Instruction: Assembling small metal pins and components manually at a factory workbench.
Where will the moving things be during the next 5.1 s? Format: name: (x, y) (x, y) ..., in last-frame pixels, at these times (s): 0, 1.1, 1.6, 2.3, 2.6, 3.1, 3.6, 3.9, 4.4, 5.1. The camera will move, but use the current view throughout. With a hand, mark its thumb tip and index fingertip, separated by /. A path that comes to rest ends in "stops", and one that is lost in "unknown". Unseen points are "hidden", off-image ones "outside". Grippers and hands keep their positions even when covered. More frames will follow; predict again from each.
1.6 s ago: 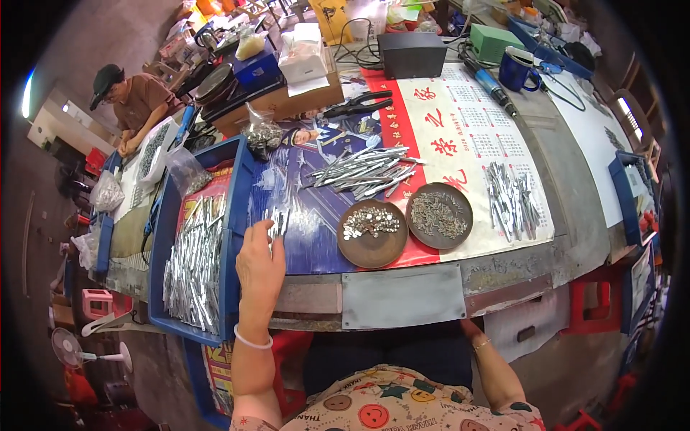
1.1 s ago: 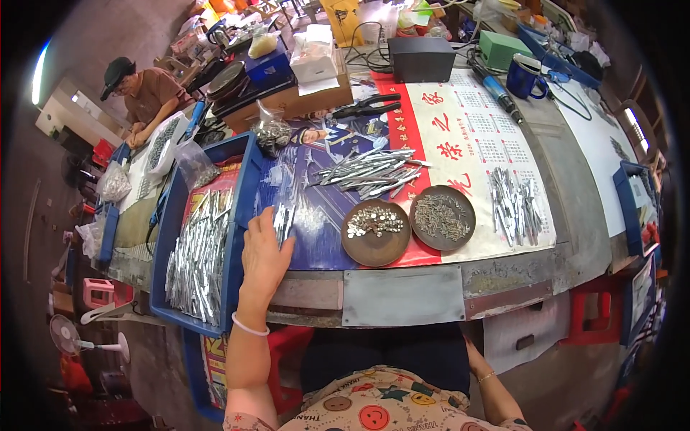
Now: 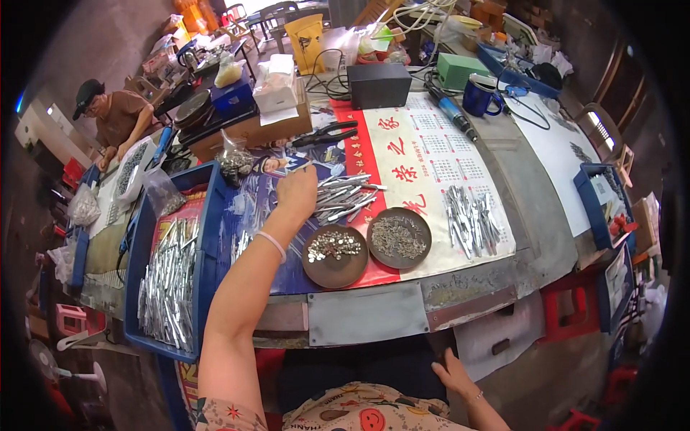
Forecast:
slim silver metal bar: (299, 168) (329, 395) (344, 382) (349, 372) (347, 372) (346, 364) (343, 366) (344, 362) (349, 363) (343, 373)
tiny metal pin: hidden hidden hidden hidden (408, 221) (355, 344) (340, 366) hidden hidden hidden
left hand: (307, 184)/(307, 177) (330, 397)/(336, 389) (341, 389)/(350, 378) (345, 378)/(356, 371) (343, 377)/(353, 376) (336, 366)/(343, 371) (332, 366)/(347, 370) (336, 366)/(342, 373) (346, 375)/(346, 379) (340, 383)/(340, 385)
right hand: (431, 367)/(437, 362) (415, 249)/(416, 236) (412, 235)/(413, 230) (411, 223)/(414, 223) (413, 224)/(414, 221) (365, 349)/(361, 342) (349, 367)/(345, 362) (351, 369)/(347, 366) (349, 375)/(342, 370) (343, 380)/(347, 377)

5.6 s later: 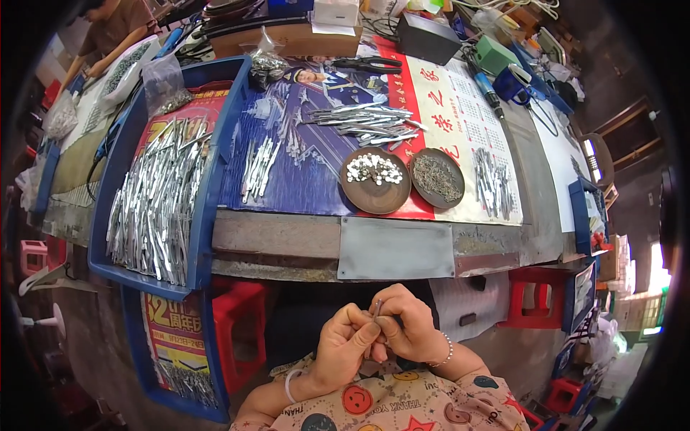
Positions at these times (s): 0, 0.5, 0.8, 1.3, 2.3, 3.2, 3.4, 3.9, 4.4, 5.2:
slim silver metal bar: (377, 310) (377, 316) (384, 316) (396, 338) (350, 328) (358, 326) (366, 319) (373, 317) (381, 308) (381, 312)
left hand: (373, 326)/(371, 329) (368, 328)/(367, 332) (377, 330)/(374, 335) (390, 352)/(383, 352) (346, 339)/(351, 333) (358, 334)/(364, 327) (365, 329)/(372, 320) (369, 327)/(378, 319) (374, 322)/(378, 310) (372, 326)/(377, 316)
right hand: (374, 318)/(382, 314) (373, 327)/(381, 325) (379, 325)/(388, 322) (398, 351)/(384, 337) (398, 196)/(392, 189) (376, 226)/(383, 226) (399, 273)/(403, 269) (396, 317)/(393, 308) (391, 324)/(394, 318) (388, 324)/(388, 320)

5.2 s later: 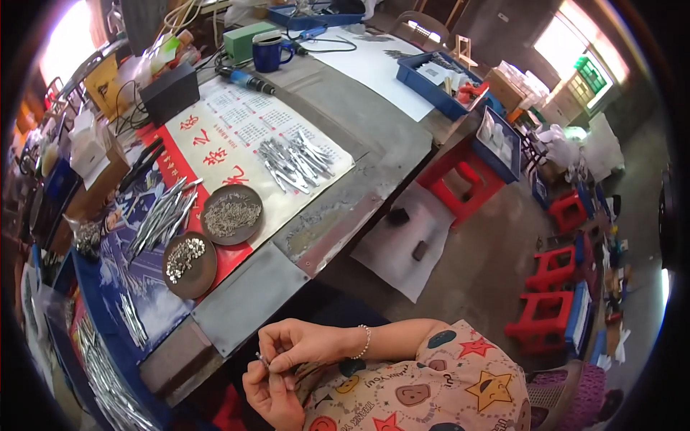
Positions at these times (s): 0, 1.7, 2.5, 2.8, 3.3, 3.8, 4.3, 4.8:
slim silver metal bar: (264, 362) (242, 369) (254, 367) (254, 361) (253, 356) (250, 364) (238, 365) (252, 370)
left hand: (272, 374)/(265, 366) (254, 377)/(247, 372) (264, 378)/(266, 375) (262, 373)/(271, 371) (264, 370)/(261, 360) (258, 375)/(248, 369) (249, 375)/(242, 371) (260, 376)/(250, 371)
right hand: (273, 370)/(277, 362) (251, 374)/(254, 365) (257, 374)/(271, 364) (256, 368)/(269, 359) (254, 364)/(266, 352) (256, 388)/(244, 354) (246, 376)/(253, 363) (246, 378)/(244, 354)

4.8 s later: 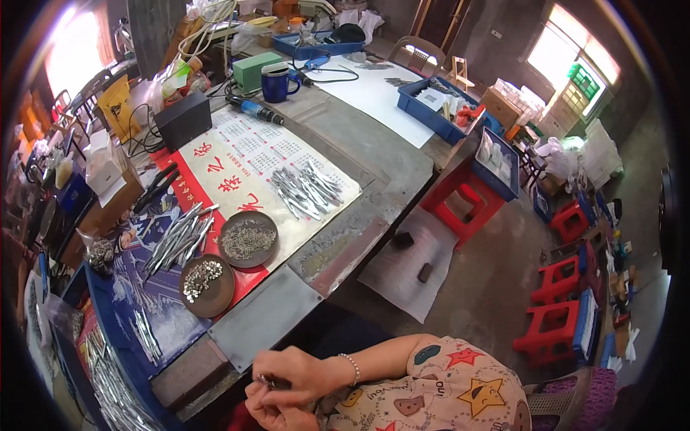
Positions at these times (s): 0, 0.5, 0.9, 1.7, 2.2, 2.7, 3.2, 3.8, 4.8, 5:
slim silver metal bar: (268, 383) (262, 380) (269, 383) (271, 379) (272, 374) (281, 368) (275, 369) (278, 368) hidden hidden
left hand: (276, 388)/(267, 383) (273, 391)/(266, 386) (276, 393)/(263, 384) (293, 387)/(303, 385) (284, 386)/(293, 382) (252, 423)/(256, 416) outside/(242, 429) outside (246, 394)/(246, 387) (245, 394)/(245, 386)
right hand: (263, 390)/(261, 367) (264, 391)/(273, 378) (265, 392)/(279, 381) (254, 366)/(266, 359) (250, 359)/(260, 352) (257, 351)/(270, 348) (252, 356)/(265, 352) (256, 355)/(268, 349) (248, 368)/(259, 368) (250, 370)/(260, 367)

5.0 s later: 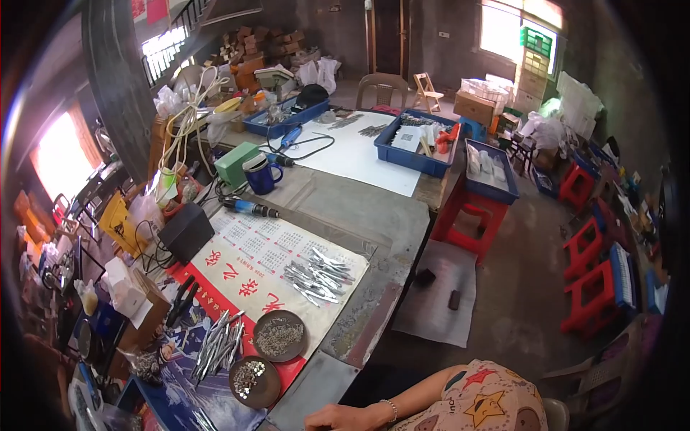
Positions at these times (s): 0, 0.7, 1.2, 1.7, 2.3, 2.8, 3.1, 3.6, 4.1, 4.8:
left hand: outside outside outside outside outside outside outside (325, 428)/outside outside outside
right hand: outside outside outside outside outside outside outside (320, 424)/(322, 423) (311, 427)/(321, 425) outside

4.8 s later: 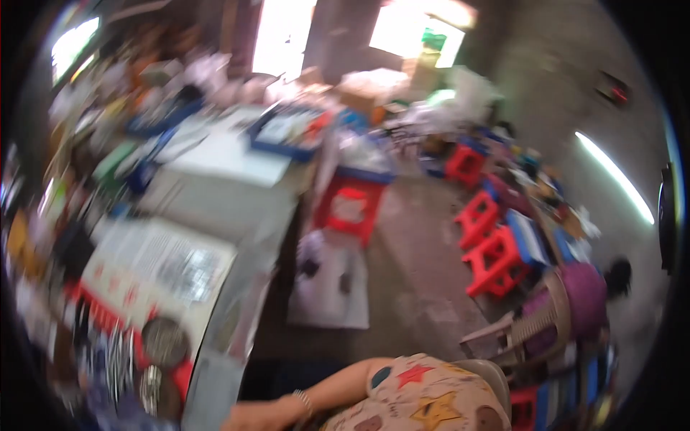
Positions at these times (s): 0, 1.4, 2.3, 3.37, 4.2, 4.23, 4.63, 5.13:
slim silver metal bar: hidden (262, 429) hidden hidden (228, 430) (228, 429) (253, 428) (278, 417)
left hand: outside outside/(259, 429) (250, 429)/(253, 424) (238, 420)/(239, 422) outside outside outside/(252, 429) (280, 425)/(278, 418)
right hand: outside (244, 423)/(259, 420) (198, 397)/(204, 395) (215, 394)/(227, 389) outside/(245, 425) (231, 430)/(244, 425) (233, 417)/(246, 418) (261, 408)/(281, 406)

